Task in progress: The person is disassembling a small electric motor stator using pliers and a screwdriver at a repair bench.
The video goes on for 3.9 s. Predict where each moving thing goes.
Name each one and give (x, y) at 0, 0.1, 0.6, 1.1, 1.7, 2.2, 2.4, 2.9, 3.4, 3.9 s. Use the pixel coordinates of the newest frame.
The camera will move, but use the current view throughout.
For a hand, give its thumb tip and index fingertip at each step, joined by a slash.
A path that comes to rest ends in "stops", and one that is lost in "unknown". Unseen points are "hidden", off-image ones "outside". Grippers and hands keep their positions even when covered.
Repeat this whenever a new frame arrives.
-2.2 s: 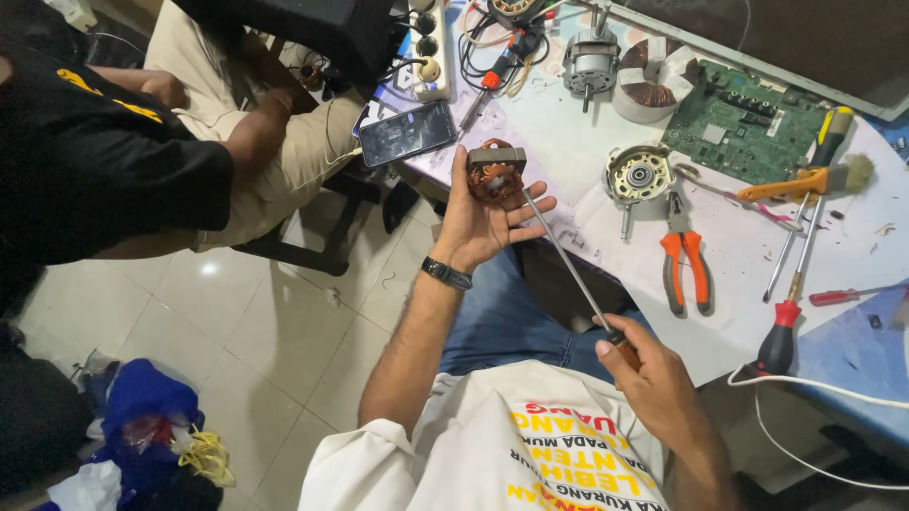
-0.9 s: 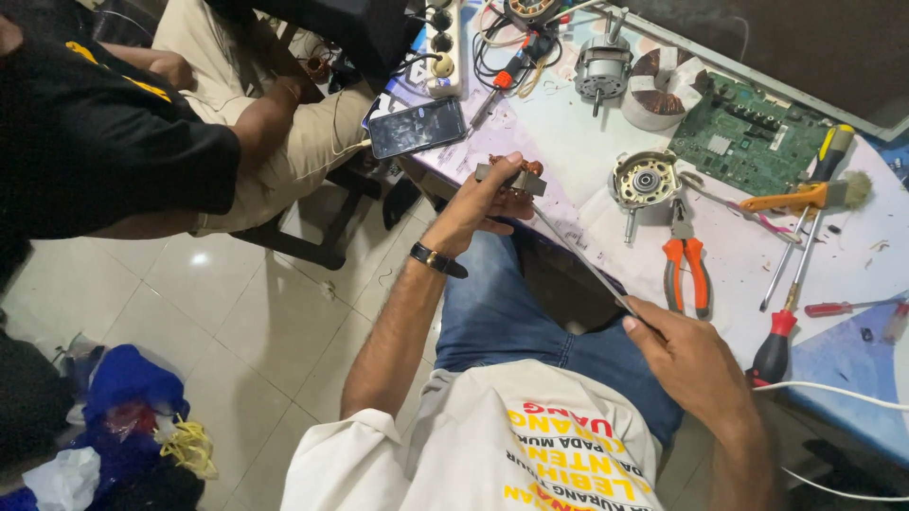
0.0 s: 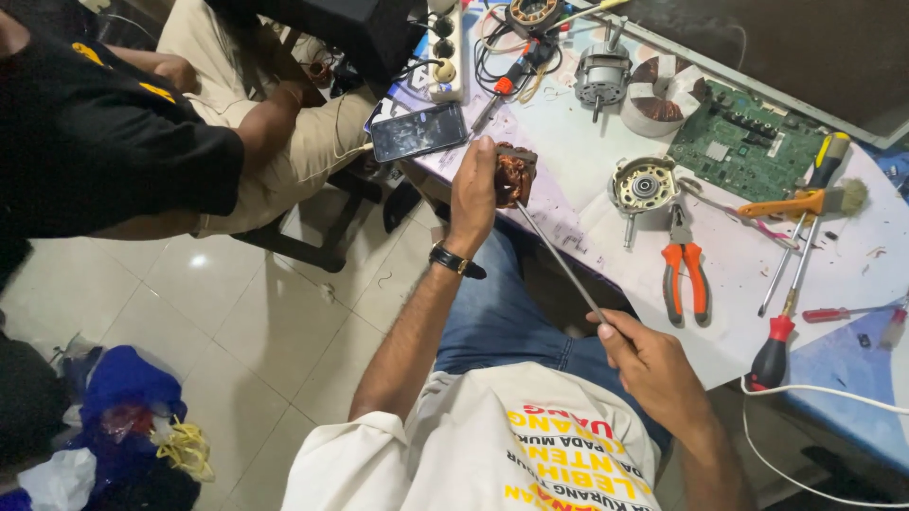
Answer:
copper-wound square motor stator: (511, 176) (511, 178) (510, 176) (508, 173) (548, 192) (574, 181) (580, 182) (572, 182) (549, 173) (523, 161)
long brown-handled screwdriver: (578, 285) (577, 286) (570, 288) (568, 285) (576, 283) (597, 277) (601, 276) (595, 282) (568, 267) (553, 253)
left hand: (483, 143)/(494, 171) (481, 142)/(497, 157) (487, 153)/(496, 167) (478, 150)/(490, 168) (427, 165)/(410, 150) (450, 193)/(478, 174) (454, 200)/(481, 177) (507, 203)/(503, 173) (529, 157)/(567, 170) (502, 147)/(540, 154)
right hand: (606, 331)/(587, 322) (606, 329)/(585, 322) (592, 327)/(570, 330) (587, 321)/(568, 319) (579, 297)/(559, 309) (599, 296)/(579, 295) (598, 298)/(581, 292) (586, 306)/(575, 292) (562, 296)/(549, 287) (557, 300)/(549, 296)

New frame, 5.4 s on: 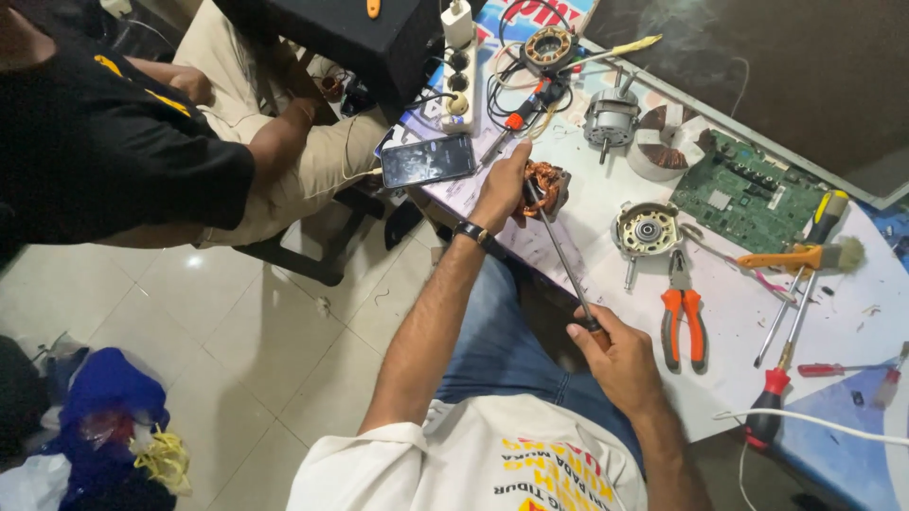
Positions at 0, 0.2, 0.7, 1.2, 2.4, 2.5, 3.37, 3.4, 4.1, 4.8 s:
copper-wound square motor stator: (541, 189) (539, 186) (538, 189) (527, 195) (520, 175) (523, 171) (572, 182) stops
long brown-handled screwdriver: (567, 267) (573, 261) (581, 274) (572, 282) (539, 298) (529, 293) (577, 266) (576, 267) (572, 274) (570, 277)
left hand: (532, 142)/(534, 180) (527, 139)/(533, 174) (532, 148)/(556, 163) (526, 156)/(535, 171) (502, 138)/(524, 144) (505, 139)/(527, 144) (563, 204)/(547, 166) (566, 208)/(548, 166) stops
right hand: (573, 329)/(578, 313) (587, 329)/(590, 312) (591, 332)/(585, 333) (590, 342)/(581, 331) (515, 343)/(516, 339) (502, 339)/(507, 340) (559, 317)/(565, 305) (558, 317)/(564, 304) (554, 329)/(563, 318) (553, 331)/(557, 331)

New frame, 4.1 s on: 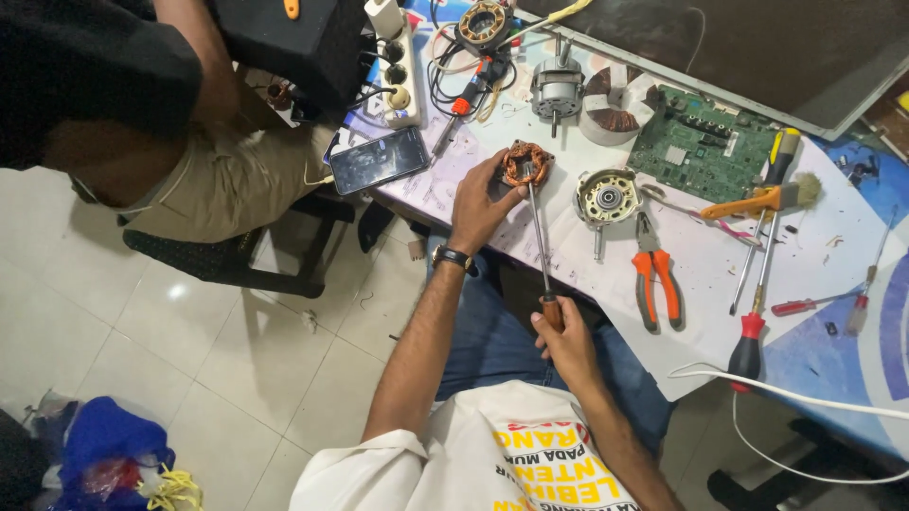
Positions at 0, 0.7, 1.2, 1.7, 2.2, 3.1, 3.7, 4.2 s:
long brown-handled screwdriver: (543, 255) (541, 259) (554, 265) (746, 247) (752, 227) (714, 220) stops
right hand: (531, 314)/(539, 301) (531, 316)/(535, 314) (559, 336)/(575, 325) (695, 308)/(743, 292) (708, 293)/(750, 271) (697, 293)/(723, 281) (649, 314)/(675, 295) (636, 316)/(671, 285)

